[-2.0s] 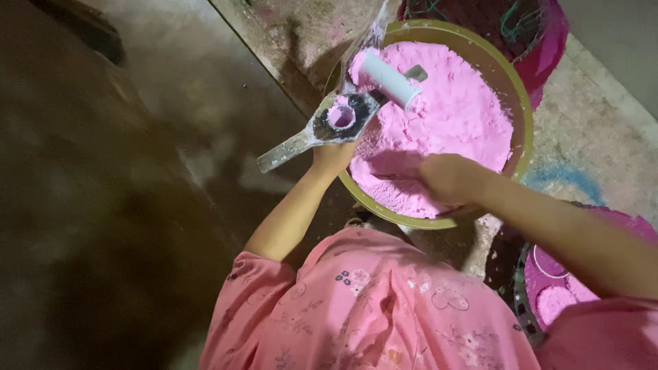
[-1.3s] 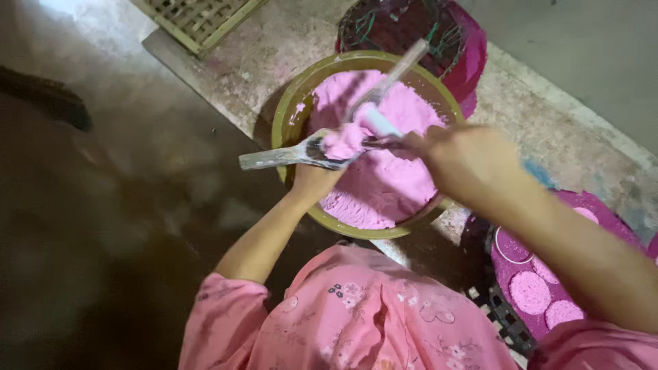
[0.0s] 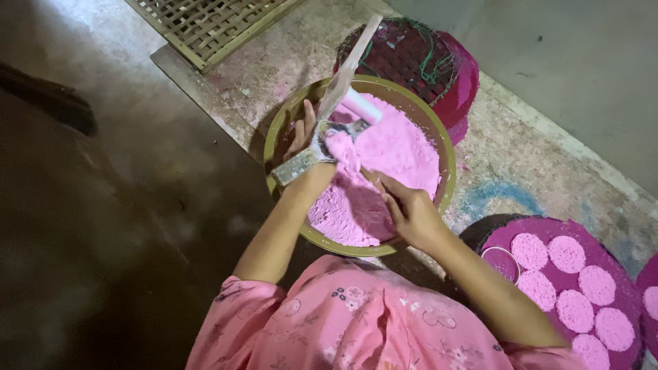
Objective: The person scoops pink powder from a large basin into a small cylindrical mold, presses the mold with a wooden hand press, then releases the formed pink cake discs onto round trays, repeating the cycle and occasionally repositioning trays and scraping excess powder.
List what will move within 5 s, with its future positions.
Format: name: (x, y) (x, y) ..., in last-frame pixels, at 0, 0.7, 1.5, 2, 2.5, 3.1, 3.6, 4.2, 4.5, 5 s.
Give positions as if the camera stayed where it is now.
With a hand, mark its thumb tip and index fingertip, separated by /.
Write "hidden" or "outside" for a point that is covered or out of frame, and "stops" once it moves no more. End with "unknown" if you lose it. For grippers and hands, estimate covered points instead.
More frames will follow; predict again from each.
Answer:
wooden hand press with brass cylinder: (331, 139) (325, 178) (343, 186) (313, 150) (290, 151) (542, 349) (643, 358) (635, 349) (597, 338) (584, 332)
metal knife: (362, 171) (383, 182) (362, 187) (345, 154) (349, 210) (331, 211) stops
round magenta mat with pink discs: (563, 288) (563, 288) (563, 288) (563, 288) (563, 288) (563, 288) (563, 288) (583, 312) (597, 315) (573, 305)
round dark woven bamboo tray: (550, 288) (550, 288) (550, 288) (550, 288) (550, 288) (550, 288) (550, 288) (560, 314) (583, 318) (571, 312)
left hand: (339, 140)/(318, 101) (339, 187)/(340, 174) (344, 196)/(349, 157) (325, 157)/(310, 128) (310, 177)/(310, 170) (525, 340)/(527, 315) outside/(644, 344) (515, 256)/(522, 245) (542, 271)/(532, 238) (542, 265)/(557, 256)
right hand: (384, 197)/(375, 172) (447, 205)/(428, 192) (385, 208)/(382, 196) (373, 182)/(363, 154) (368, 206)/(358, 182) outside outside outside/(597, 369) outside/(575, 363) (614, 366)/outside

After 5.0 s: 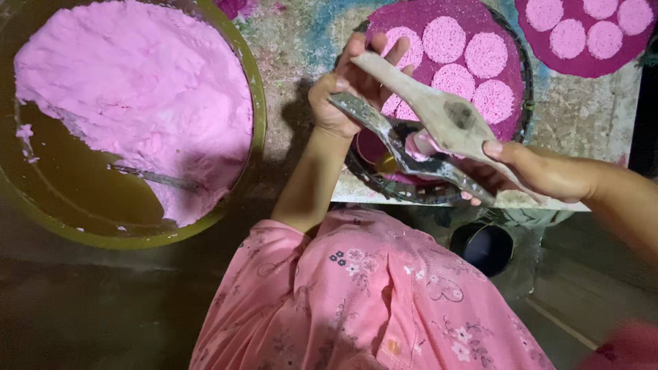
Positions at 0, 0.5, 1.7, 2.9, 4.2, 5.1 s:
wooden hand press with brass cylinder: (437, 128) (395, 127) (402, 101) outside (263, 17) (263, 17)
white ring mold: (376, 147) (376, 147) (376, 147) (336, 146) hidden (280, 161)
round magenta mat with pink discs: (442, 87) (442, 87) (442, 87) (442, 87) (426, 105) (441, 102)
left hand: (345, 89)/(354, 60) (293, 71)/(313, 72) (331, 29)/(342, 33) (352, 175)/(316, 127) (390, 68)/(384, 42) (441, 64)/(440, 50)
right hand: (482, 141)/(458, 173) (436, 145)/(436, 185) (442, 113)/(450, 146) (405, 61)/(425, 31) (513, 150)/(529, 149) (558, 149)/(577, 138)

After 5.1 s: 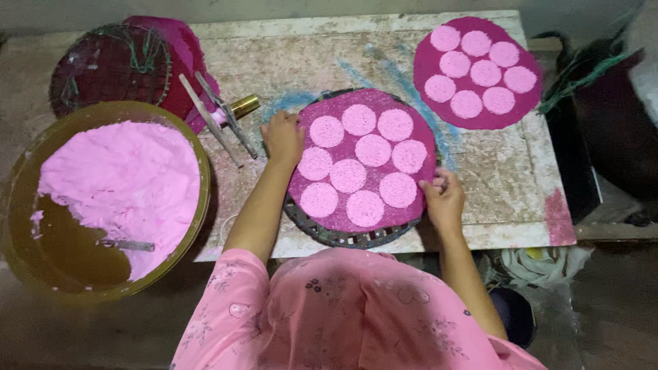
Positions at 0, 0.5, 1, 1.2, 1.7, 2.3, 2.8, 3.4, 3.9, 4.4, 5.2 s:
wooden hand press with brass cylinder: (219, 117) (219, 117) (219, 117) (219, 117) (219, 117) (219, 117) (206, 99) (309, 124) (343, 132) (417, 138) (431, 165)
round magenta mat with pink discs: (360, 159) (355, 164) (428, 166) (498, 165) (482, 153) (490, 143) stops
round red and magenta mesh mat: (177, 77) (177, 77) (177, 77) (177, 77) (177, 77) (177, 77) (177, 77) (141, 48) (113, 33) (189, 59) (306, 142)
left hand: (304, 124)/(302, 115) (322, 129)/(329, 119) (418, 120)/(436, 93) (486, 130)/(511, 92) (487, 108)/(505, 68) (234, 158)/(229, 125) (34, 136)/(33, 112) (124, 61)/(119, 56) (63, 14)/(56, 8) outside (308, 214)/(329, 188)
right hand: (418, 175)/(431, 164) (438, 174)/(439, 174) (547, 169)/(544, 168) (625, 161)/(625, 161) (597, 161)/(605, 158) (292, 97)/(293, 88) (134, 118)/(149, 68) (218, 145)/(233, 115) (265, 168)/(279, 143) (341, 177)/(367, 153) (363, 175)/(404, 171)

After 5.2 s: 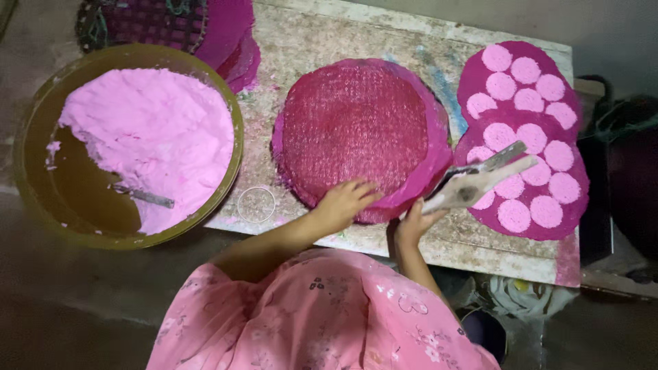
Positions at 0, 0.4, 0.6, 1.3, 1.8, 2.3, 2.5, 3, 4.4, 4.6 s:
wooden hand press with brass cylinder: (470, 187) (487, 191) (499, 203) (467, 162) (482, 169) (470, 167) (378, 164) (352, 139) (360, 134) (353, 127)
white ring mold: (256, 205) (256, 205) (256, 205) (299, 153) (322, 150) stops
round red and magenta mesh mat: (360, 139) (355, 130) (349, 125) (349, 125) (359, 132) (370, 128) stops
left hand: (353, 213)/(383, 192) (371, 214)/(387, 185) (312, 189)/(313, 166) (279, 147)/(274, 145) (281, 126)/(280, 110) (314, 138)/(305, 112) (278, 90)/(321, 82) (246, 72)/(268, 86) (264, 65)/(283, 81) (260, 56)/(282, 67)
right hand: (423, 187)/(461, 191) (430, 190)/(483, 198) (437, 203)/(477, 200) (399, 173)/(436, 165) (417, 168)/(474, 176) (419, 191)/(442, 178) (397, 187)/(382, 197) (355, 133)/(371, 165) (359, 128)/(372, 143) (357, 128)/(368, 144)

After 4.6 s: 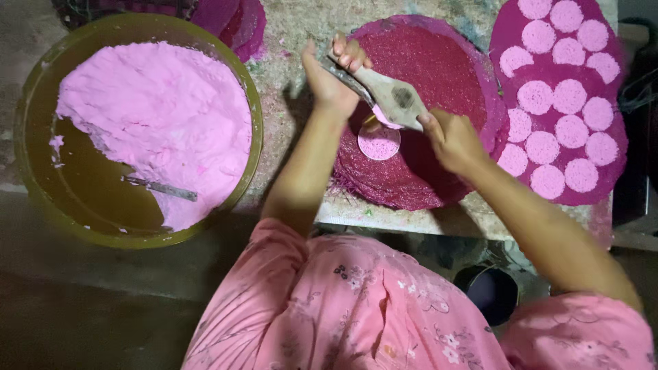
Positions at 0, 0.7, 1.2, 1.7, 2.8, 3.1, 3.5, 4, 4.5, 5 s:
wooden hand press with brass cylinder: (393, 101) (509, 123) (326, 239) (196, 237) (23, 174) (16, 174) (22, 175) (59, 166) (21, 169) (27, 172)
metal knife: (160, 188) (160, 188) (160, 188) (160, 188) (98, 130) (121, 134) (171, 177) (112, 117) (9, 131) (0, 143)
white ring mold: (378, 140) (374, 105) (353, 73) stops
left hand: (313, 33)/(341, 47) (384, 137)/(368, 63) (333, 226)/(338, 211) (170, 231)/(179, 197) (48, 172)/(43, 171) (44, 171)/(38, 171) (51, 175)/(48, 174) (75, 169)/(21, 134) (46, 169)/(25, 152) (64, 174)/(25, 138)
right hand: (424, 114)/(431, 128) (524, 169)/(483, 161) (386, 252)/(400, 197) (241, 222)/(255, 201) (97, 124)/(78, 114) (129, 127)/(101, 128) (179, 177)/(149, 174) (107, 105)/(109, 101) (19, 99)/(6, 92) (15, 121)/(13, 117)

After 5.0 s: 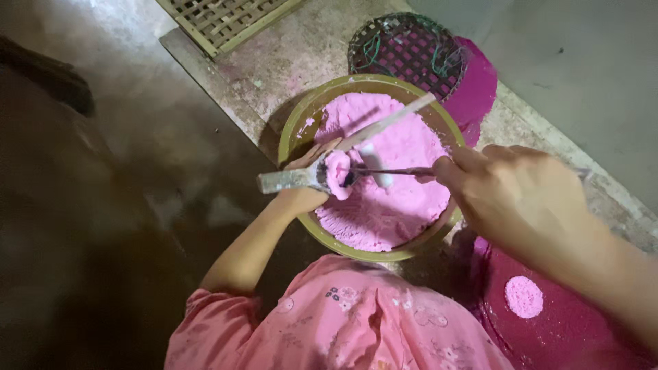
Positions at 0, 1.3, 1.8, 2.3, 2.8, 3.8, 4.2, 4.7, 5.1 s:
wooden hand press with brass cylinder: (334, 170) (335, 161) (351, 162) (336, 140) (335, 138) (424, 299) (466, 313) outside outside
metal knife: (391, 171) (362, 167) (454, 181) (358, 164) (359, 171) (327, 226) stops
white ring mold: (525, 244) (525, 244) (525, 244) (525, 244) (525, 244) (525, 244) (525, 244) (525, 244) (427, 258)
round red and magenta mesh mat: (550, 308) (550, 308) (550, 308) (550, 308) (550, 308) (550, 308) (550, 308) (474, 275) (497, 295)
left hand: (352, 187)/(355, 154) (340, 174)/(345, 158) (354, 168)/(357, 138) (339, 147)/(323, 112) (342, 145)/(323, 106) (417, 312)/(428, 293) (439, 319)/(449, 302) (426, 253)/(428, 223) (436, 295)/(443, 286)
right hand: (452, 188)/(439, 178) (420, 185)/(408, 171) (393, 177)/(389, 168) (379, 196)/(372, 170) (373, 195)/(365, 175) (458, 351)/(476, 336) outside/(494, 344) outside outside

